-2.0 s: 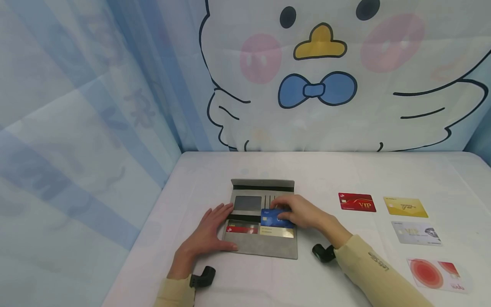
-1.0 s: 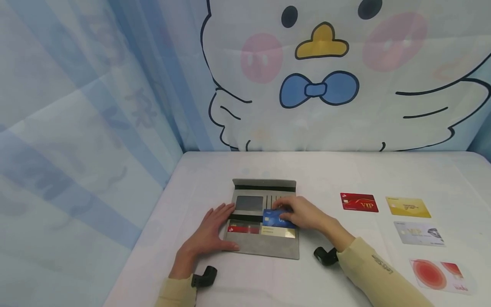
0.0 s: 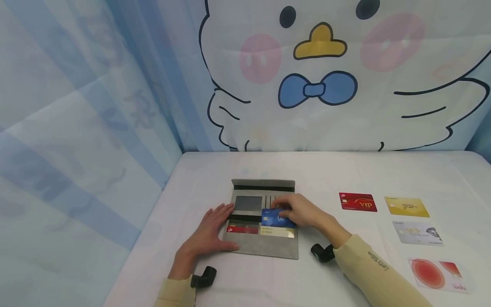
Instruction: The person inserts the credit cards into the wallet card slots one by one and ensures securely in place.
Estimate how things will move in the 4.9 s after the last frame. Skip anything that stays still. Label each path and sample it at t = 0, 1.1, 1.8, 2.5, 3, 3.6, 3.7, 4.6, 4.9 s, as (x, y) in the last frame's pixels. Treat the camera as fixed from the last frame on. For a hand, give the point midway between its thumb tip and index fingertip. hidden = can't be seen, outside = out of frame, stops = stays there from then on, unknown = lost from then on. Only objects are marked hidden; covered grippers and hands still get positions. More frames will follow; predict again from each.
right hand: (276, 210) (276, 215) (276, 219) (277, 220) (274, 221) (275, 222) stops

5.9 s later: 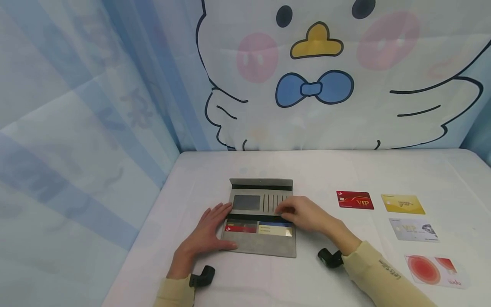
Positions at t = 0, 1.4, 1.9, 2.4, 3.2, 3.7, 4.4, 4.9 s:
right hand: (280, 214) (303, 207) (318, 201) (335, 190) (352, 192) (351, 198) (352, 198) (357, 199)

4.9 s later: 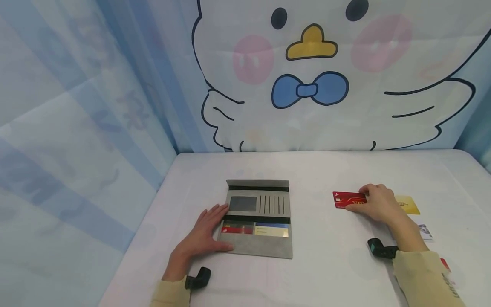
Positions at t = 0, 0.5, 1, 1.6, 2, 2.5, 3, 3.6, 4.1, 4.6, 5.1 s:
red VIP card: (351, 200) (352, 200) (354, 201) (353, 200) (352, 198) (349, 195) (332, 194) (307, 199) (285, 199) (275, 203) (274, 203)
right hand: (354, 199) (353, 200) (354, 201) (353, 197) (352, 194) (350, 188) (335, 188) (310, 194) (288, 194) (278, 197) (277, 197)

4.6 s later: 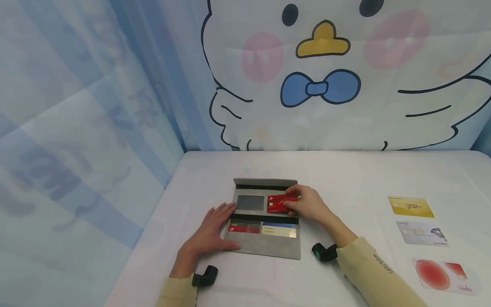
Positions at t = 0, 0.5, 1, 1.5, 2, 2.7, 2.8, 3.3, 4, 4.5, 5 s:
red VIP card: (283, 203) (283, 203) (280, 203) (279, 203) (279, 203) (272, 203) (270, 203) (267, 203) (266, 203) (264, 203) (261, 203)
right hand: (286, 197) (285, 197) (280, 197) (286, 201) (287, 201) (280, 202) (278, 201) (278, 202) (279, 203) (274, 202) (272, 202)

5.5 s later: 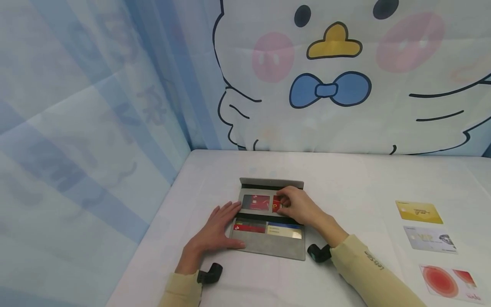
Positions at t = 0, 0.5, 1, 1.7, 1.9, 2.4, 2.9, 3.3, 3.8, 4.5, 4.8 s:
right hand: (277, 202) (277, 203) (277, 203) (282, 202) (286, 203) (303, 205) (328, 208) (355, 221) (394, 240) (450, 265) (452, 274)

